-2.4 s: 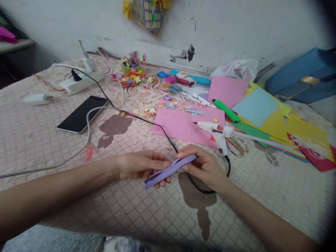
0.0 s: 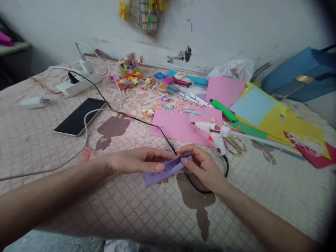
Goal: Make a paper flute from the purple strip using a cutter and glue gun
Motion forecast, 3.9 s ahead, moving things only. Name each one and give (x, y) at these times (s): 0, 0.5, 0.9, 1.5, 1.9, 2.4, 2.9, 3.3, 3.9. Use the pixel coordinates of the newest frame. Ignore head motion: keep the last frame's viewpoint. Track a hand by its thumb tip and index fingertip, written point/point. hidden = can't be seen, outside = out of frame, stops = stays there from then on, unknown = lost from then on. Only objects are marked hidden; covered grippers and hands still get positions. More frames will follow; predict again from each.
purple paper strip: (167, 170) (162, 159) (156, 143) (156, 141) (156, 141) (157, 142) (158, 144) stops
white hot glue gun: (213, 131) (213, 131) (213, 131) (238, 133) (211, 166) (206, 165) (202, 163) (208, 152) (203, 166)
left hand: (168, 167)/(177, 167) (167, 160)/(174, 154) (159, 140)/(163, 139) (157, 136)/(163, 137) (156, 135)/(163, 136) (157, 136)/(163, 138) (160, 139)/(162, 140) (161, 143)/(166, 141) (160, 140)/(164, 141)
right hand: (182, 160)/(178, 153) (204, 159)/(200, 148) (223, 141)/(230, 145) (224, 145)/(219, 142) (201, 176)/(203, 178) (196, 174)/(198, 176) (195, 171)/(197, 175) (199, 161)/(200, 166) (194, 175)/(200, 180)

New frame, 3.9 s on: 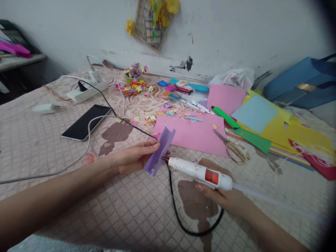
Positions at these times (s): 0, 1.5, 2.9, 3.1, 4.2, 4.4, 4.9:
purple paper strip: (160, 152) (161, 156) (159, 161) stops
white hot glue gun: (204, 174) (210, 161) (216, 138) stops
left hand: (161, 147)/(165, 147) (162, 152)/(169, 150) (163, 153)/(168, 157) (162, 154)/(168, 156) unknown
right hand: (195, 183)/(201, 188) (200, 170)/(204, 176) (189, 178)/(182, 173) (186, 156)/(186, 139) (179, 156)/(182, 160) (180, 155)/(182, 159) (179, 159)/(182, 162)

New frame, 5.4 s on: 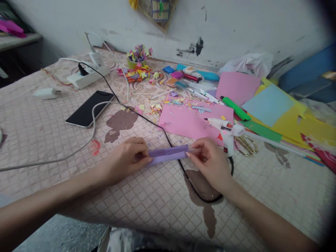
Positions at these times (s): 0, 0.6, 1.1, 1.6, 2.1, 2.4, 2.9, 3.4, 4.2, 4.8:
left hand: (152, 158)/(145, 162) (151, 158)/(145, 162) (151, 158)/(146, 161) (158, 151)/(163, 151) (160, 157)/(168, 155) (166, 153)/(170, 153) (163, 150)/(169, 152) (160, 164)/(168, 162) (154, 172)/(168, 169) (153, 173)/(163, 170)
right hand: (190, 153)/(192, 150) (180, 171)/(168, 162) (177, 172)/(167, 163) stops

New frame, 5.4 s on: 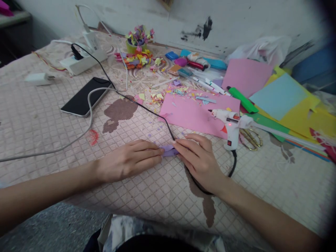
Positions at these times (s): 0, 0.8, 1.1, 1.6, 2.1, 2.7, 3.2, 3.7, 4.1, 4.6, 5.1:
purple paper strip: (169, 150) (169, 151) (170, 151) (172, 150) (171, 150) (172, 150) (175, 149) (177, 149) (178, 150) (174, 149) (171, 149)
left hand: (153, 164)/(163, 161) (150, 160)/(163, 158) (150, 160)/(164, 158) (149, 160)/(163, 158) (151, 159)/(163, 156) (164, 154)/(171, 147) (174, 152)/(178, 150) (174, 155)/(175, 151) (173, 155)/(175, 150) (165, 156)/(170, 152) (147, 156)/(154, 154)
right hand: (180, 155)/(174, 145) (184, 160)/(175, 152) (187, 157)/(179, 148) (185, 151)/(183, 146) (186, 151)/(180, 148) (185, 152)/(180, 151) (187, 159)/(178, 155) (186, 157)/(180, 152) (186, 156)/(180, 151) (189, 158)/(181, 152) (193, 158)/(184, 152)

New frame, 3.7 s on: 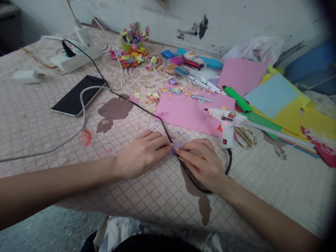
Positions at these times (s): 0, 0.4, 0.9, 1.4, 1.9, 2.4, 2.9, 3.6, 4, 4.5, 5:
purple paper strip: (173, 148) (173, 149) (170, 148) (166, 149) (171, 148) (168, 148) (169, 148) (173, 148) (177, 148) stops
left hand: (169, 154)/(171, 151) (169, 154)/(171, 149) (161, 155)/(166, 152) (143, 156)/(149, 153) (157, 156)/(169, 155) (155, 158)/(165, 158) (142, 157)/(154, 155) (170, 151)/(172, 147) (168, 150)/(172, 148) (171, 150)/(174, 148) (172, 151)/(174, 148)
right hand: (182, 156)/(176, 151) (182, 155)/(176, 150) (185, 157)/(177, 151) (189, 157)/(180, 151) (190, 157)/(179, 151) (179, 159)/(170, 150) (186, 158)/(179, 149) (186, 158)/(178, 150) (187, 154)/(181, 144) (186, 151)/(181, 144) (186, 150)/(179, 147)

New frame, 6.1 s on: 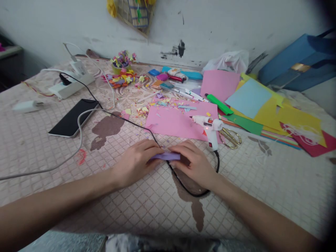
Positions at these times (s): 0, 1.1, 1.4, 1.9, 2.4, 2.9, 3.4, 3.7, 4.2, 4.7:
purple paper strip: (166, 156) (166, 158) (166, 158) (168, 155) (170, 153) (166, 145) (167, 143) (172, 141) (173, 143) (163, 152)
left hand: (160, 159)/(166, 153) (164, 162)/(166, 156) (164, 162)/(166, 156) (162, 159)/(166, 151) (160, 157)/(165, 148) (156, 145)/(158, 136) (154, 131)/(157, 126) (158, 128)/(161, 120) (161, 126)/(165, 118) (164, 132)/(168, 129)
right hand: (172, 161)/(168, 152) (170, 163)/(166, 158) (170, 163)/(166, 158) (174, 160)/(169, 153) (178, 156)/(173, 149) (186, 153)/(180, 146) (184, 157)/(181, 150) (188, 156)/(184, 145) (184, 161)/(180, 150) (187, 168)/(182, 151)

